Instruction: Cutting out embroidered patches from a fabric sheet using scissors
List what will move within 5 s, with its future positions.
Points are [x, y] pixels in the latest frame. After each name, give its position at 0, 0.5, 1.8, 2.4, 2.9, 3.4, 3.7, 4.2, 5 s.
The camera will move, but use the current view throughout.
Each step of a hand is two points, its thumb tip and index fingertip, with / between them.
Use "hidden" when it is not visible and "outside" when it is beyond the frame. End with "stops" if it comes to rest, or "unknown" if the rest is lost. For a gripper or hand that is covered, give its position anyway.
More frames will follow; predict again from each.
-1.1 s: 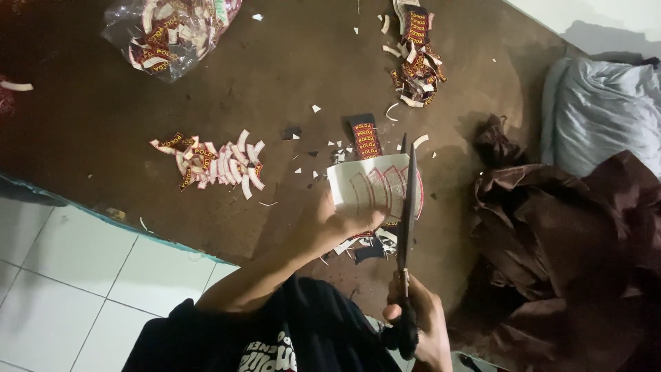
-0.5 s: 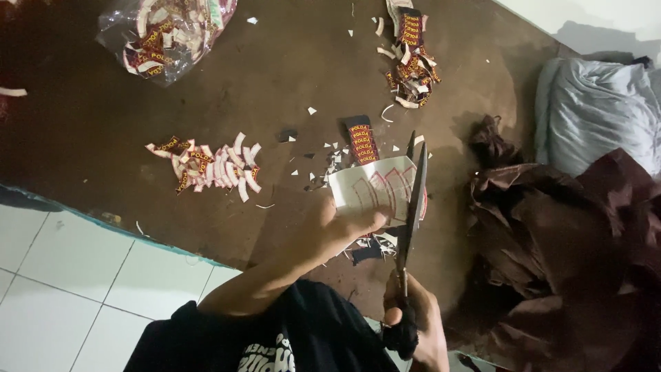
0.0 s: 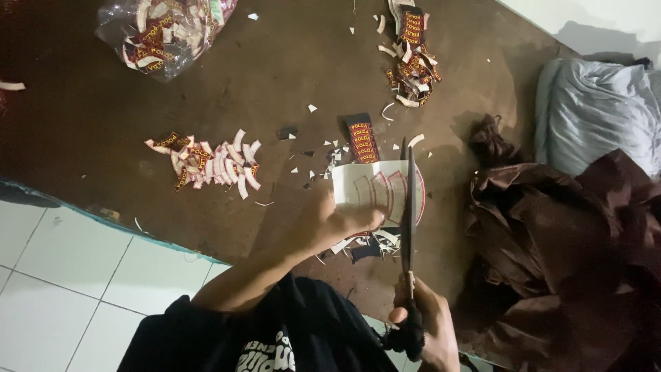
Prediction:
large black-handled scissors: [408, 258] [409, 260] [409, 253] [410, 255] [411, 251] [417, 251] [422, 255] [431, 242] [425, 248]
white-backed fabric sheet of embroidered patches: [377, 192] [385, 198] [382, 201] [383, 198] [383, 208] [390, 201] [390, 206] [395, 206] [391, 198]
left hand: [378, 215]/[383, 209] [392, 216]/[388, 200] [388, 216]/[391, 201] [385, 208]/[396, 199] [386, 220]/[391, 213] [394, 215]/[374, 224] [385, 222]/[387, 226] [393, 221]/[394, 230] [387, 215]/[382, 219]
right hand: [394, 308]/[404, 311] [398, 314]/[404, 314] [396, 303]/[403, 309] [396, 306]/[406, 313] [399, 306]/[404, 308] [407, 307]/[410, 310] [417, 318]/[415, 315] [416, 299]/[409, 299] [421, 313]/[404, 303]

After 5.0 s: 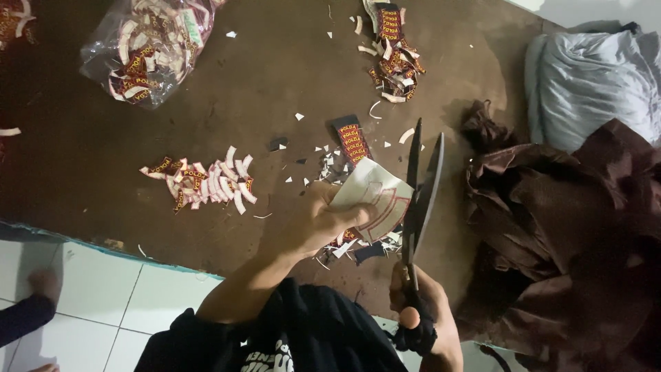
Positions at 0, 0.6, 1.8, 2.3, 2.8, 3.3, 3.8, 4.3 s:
large black-handled scissors: [411, 245] [412, 245] [434, 240] [431, 239] [422, 241] [415, 246] [390, 268] [387, 264]
white-backed fabric sheet of embroidered patches: [373, 198] [374, 203] [352, 211] [351, 215] [349, 215] [344, 165] [341, 172] [344, 176]
left hand: [370, 216]/[367, 221] [369, 219]/[359, 228] [361, 223]/[360, 203] [353, 224]/[363, 205] [349, 226]/[358, 206] [357, 186]/[362, 179] [360, 196]/[355, 179] [363, 199]/[354, 192]
right hand: [409, 312]/[399, 302] [411, 312]/[410, 304] [407, 273]/[405, 293] [407, 273]/[406, 289] [401, 273]/[402, 291] [393, 282]/[402, 298] [397, 334]/[394, 326] [381, 323]/[389, 325]

